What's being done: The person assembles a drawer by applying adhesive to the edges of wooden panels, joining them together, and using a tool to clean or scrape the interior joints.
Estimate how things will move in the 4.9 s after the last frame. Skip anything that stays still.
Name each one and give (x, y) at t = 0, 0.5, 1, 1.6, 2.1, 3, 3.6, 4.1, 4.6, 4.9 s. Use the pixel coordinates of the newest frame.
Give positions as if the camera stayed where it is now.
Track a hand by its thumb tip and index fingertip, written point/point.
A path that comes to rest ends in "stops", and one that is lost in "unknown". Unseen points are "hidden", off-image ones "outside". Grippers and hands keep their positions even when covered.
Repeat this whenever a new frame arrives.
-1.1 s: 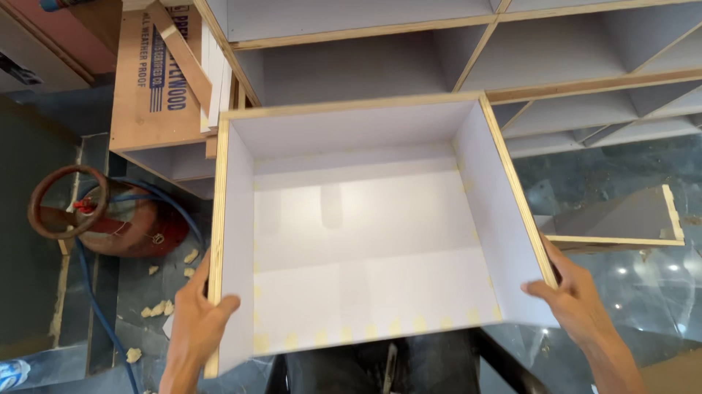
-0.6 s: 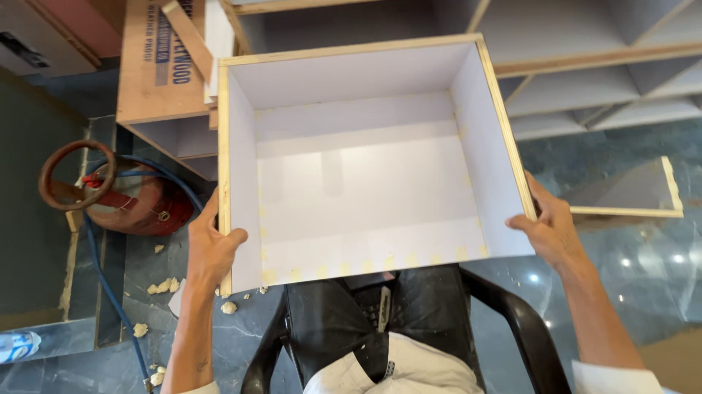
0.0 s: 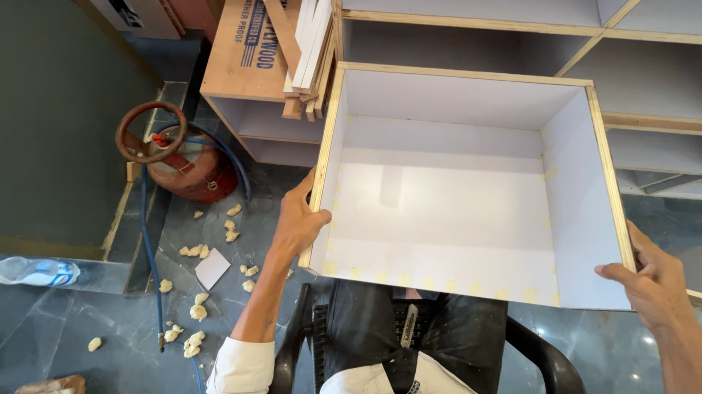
white laminated plywood drawer: (452, 188) (451, 182) (442, 180) (423, 181) (441, 167) (449, 160) stops
white utility knife: (409, 325) (409, 325) (409, 325) (409, 325) (409, 325) (409, 325) (411, 300) (412, 281) (398, 290) (379, 206)
left hand: (324, 214)/(320, 162) (322, 212)/(317, 157) (320, 208)/(322, 148) (318, 209)/(318, 155) (330, 199)/(315, 168) (318, 205)/(328, 196) (286, 213)/(294, 202) (304, 206)/(313, 198) (331, 224)/(320, 190) (333, 247)/(326, 192)
right hand: (598, 270)/(615, 221) (606, 265)/(621, 212) (604, 247)/(610, 196) (560, 255)/(576, 208) (594, 225)/(596, 212) (613, 245)/(606, 237) (410, 324)/(412, 323) (407, 284)/(412, 279) (399, 306)/(400, 281) (383, 223)/(378, 218)

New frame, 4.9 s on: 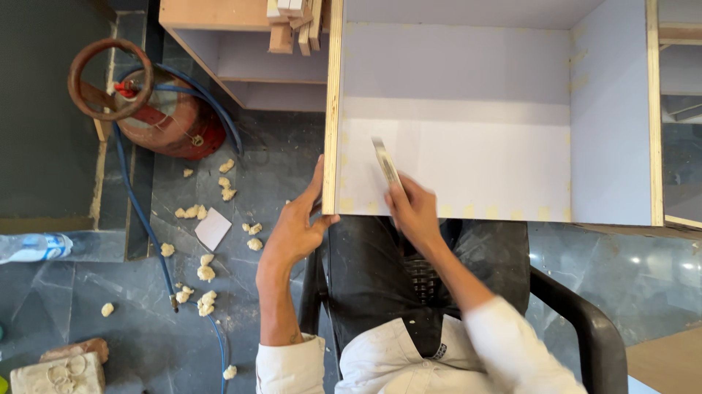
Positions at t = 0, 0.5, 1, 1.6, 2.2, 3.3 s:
white utility knife: (388, 167) (363, 50) (363, 51) (366, 49) (357, 51) (357, 145)
right hand: (392, 184)/(384, 176) (362, 59)/(366, 76) (361, 58)/(369, 71) (368, 58)/(377, 60) (362, 60)/(367, 40) (364, 162)/(363, 135)

